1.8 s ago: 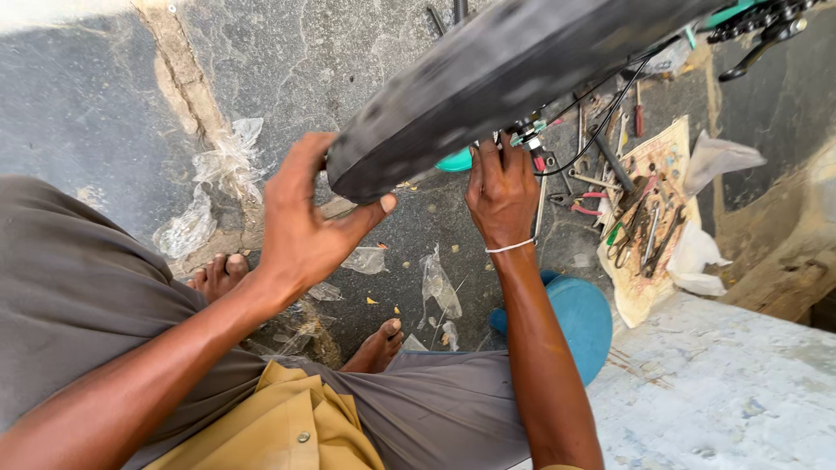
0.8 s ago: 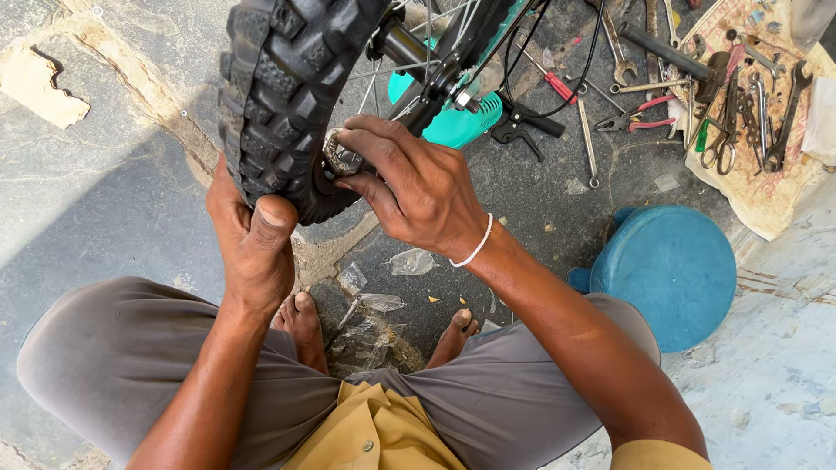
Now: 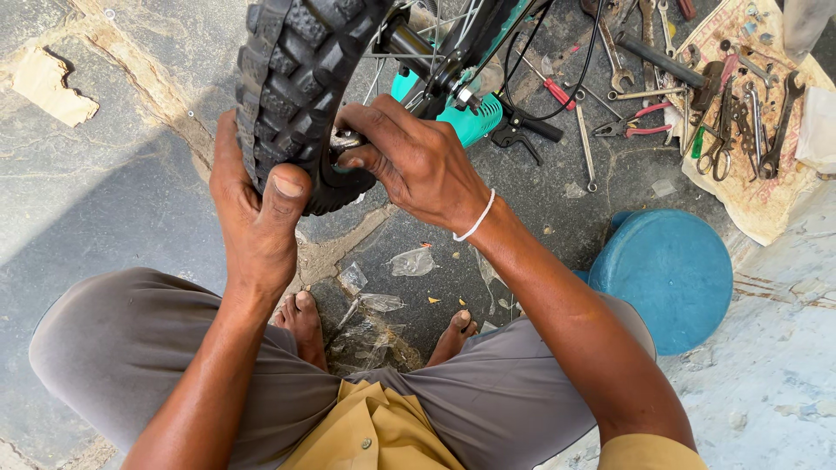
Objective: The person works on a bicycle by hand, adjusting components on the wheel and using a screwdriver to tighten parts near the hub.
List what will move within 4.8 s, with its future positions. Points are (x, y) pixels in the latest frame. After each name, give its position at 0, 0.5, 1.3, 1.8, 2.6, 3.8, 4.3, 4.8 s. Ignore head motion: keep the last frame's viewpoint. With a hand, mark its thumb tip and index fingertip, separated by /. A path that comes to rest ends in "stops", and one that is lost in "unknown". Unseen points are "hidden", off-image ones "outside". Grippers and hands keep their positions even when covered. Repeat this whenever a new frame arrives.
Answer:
bicycle front wheel with knobby black tire: (366, 72) (354, 80) (398, 72) (400, 71) (400, 72) (386, 70) (323, 67) (327, 74)
round metal spoke key: (345, 140) (371, 108) (662, 40) (655, 42) (657, 46) (728, 26) (670, 101) (642, 137)
left hand: (290, 186)/(277, 120) (341, 147)/(238, 58) (312, 176)/(327, 189) (316, 176)/(333, 186) (285, 162)/(320, 133) (291, 166)/(329, 147) (281, 158)/(338, 141) (296, 195)/(337, 198)
right hand: (344, 161)/(340, 114) (369, 128)/(386, 102) (676, 68)/(647, 60) (671, 64)/(649, 51) (676, 66)/(653, 61) (744, 58)/(716, 43) outside (579, 188)/(594, 189)

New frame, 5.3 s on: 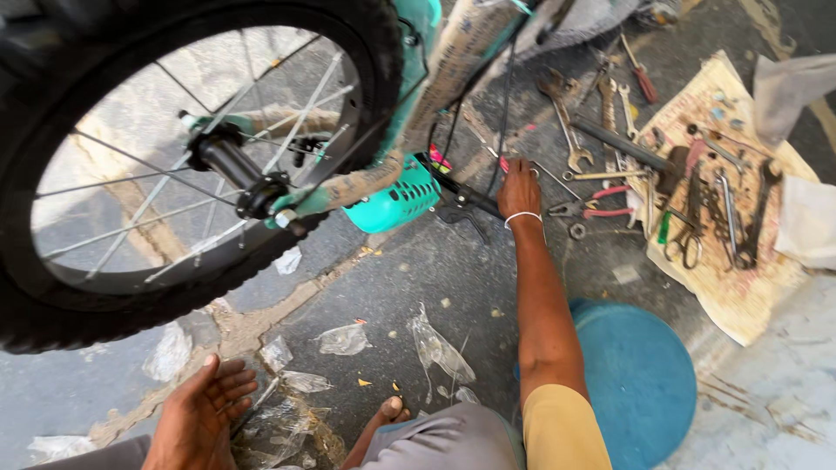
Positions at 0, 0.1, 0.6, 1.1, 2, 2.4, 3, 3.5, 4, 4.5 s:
bicycle front wheel with knobby black tire: (202, 157) (202, 157) (290, 167) (402, 219) (289, 248) (223, 222) (267, 236) (269, 235) (270, 227) (277, 216)
bright red-handled screwdriver: (500, 159) (503, 158) (549, 337) outside (253, 391) (273, 340) (290, 279) (270, 279) (332, 275) (244, 289)
left hand: (205, 354)/(240, 364) (190, 368)/(215, 373) (195, 156)/(206, 165) (346, 152)/(395, 161) (313, 175)/(363, 184) (325, 160)/(378, 174) (291, 168)/(343, 178) (284, 176)/(334, 186) (306, 160)/(359, 171) (295, 151)/(349, 158)
right hand: (509, 179)/(514, 162) (505, 181)/(512, 163) (606, 325)/(595, 283) (615, 450)/(599, 415) (409, 348)/(430, 331) (400, 292)/(423, 264) (420, 256)/(433, 247) (396, 260)/(406, 253) (450, 256)/(454, 254) (361, 246)/(404, 198)

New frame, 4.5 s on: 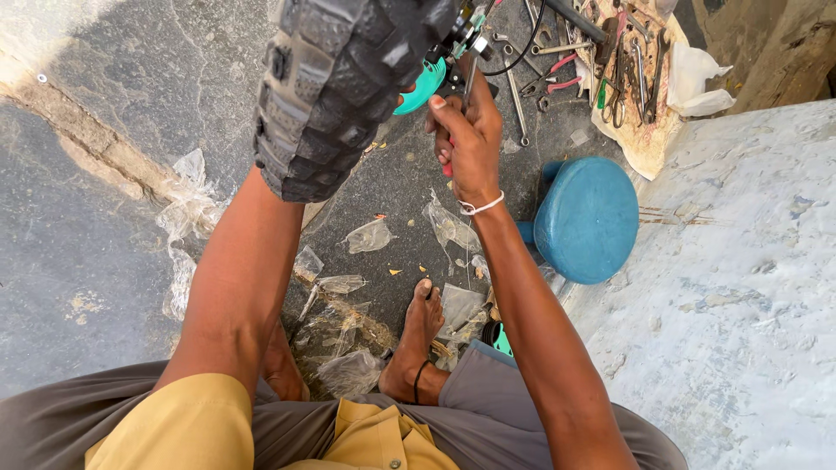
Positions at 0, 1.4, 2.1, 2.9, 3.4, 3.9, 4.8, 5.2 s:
bicycle front wheel with knobby black tire: (353, 78) (377, 51) (358, 68) (364, 91) (234, 124) (254, 133) (248, 134) (276, 123)
bright red-handled screwdriver: (461, 117) (460, 156) (477, 125) (450, 155) (455, 120) (461, 131) (458, 101) (486, 151)
left hand: (332, 1)/(391, 11) (311, 17)/(365, 23) outside/(401, 4) (333, 60)/(384, 70) (335, 48)/(388, 61) (334, 48)/(389, 62) (335, 43)/(391, 59) (345, 46)/(404, 67)
right hand: (441, 104)/(464, 50) (445, 136)/(440, 131) (457, 103)/(468, 71) (427, 139)/(438, 121) (456, 122)/(456, 140) (477, 89)/(466, 129) (460, 101)/(468, 143) (461, 147)/(484, 170)

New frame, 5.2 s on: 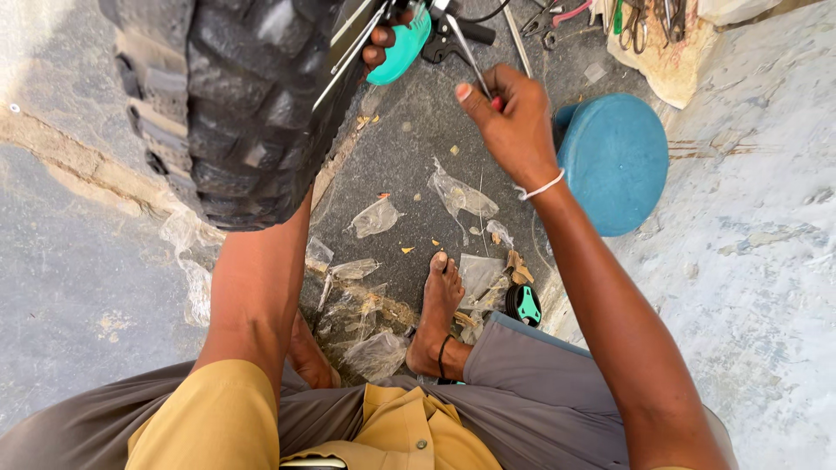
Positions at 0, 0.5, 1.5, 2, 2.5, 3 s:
bicycle front wheel with knobby black tire: (242, 91) outside (142, 63) stops
bright red-handled screwdriver: (489, 94) (514, 198) outside stops
long silver combination wrench: (517, 42) (517, 42) outside outside outside outside
red-handled pliers: (562, 13) (562, 13) outside outside outside outside
left hand: outside/(379, 7) outside (382, 198)/(379, 131) (377, 195)/(363, 150) (377, 168)/(345, 159) (333, 56)/(296, 68)
right hand: (454, 92)/(484, 115) (520, 209)/(529, 202) (498, 40)/(469, 11) (486, 9)/outside (463, 5)/outside outside

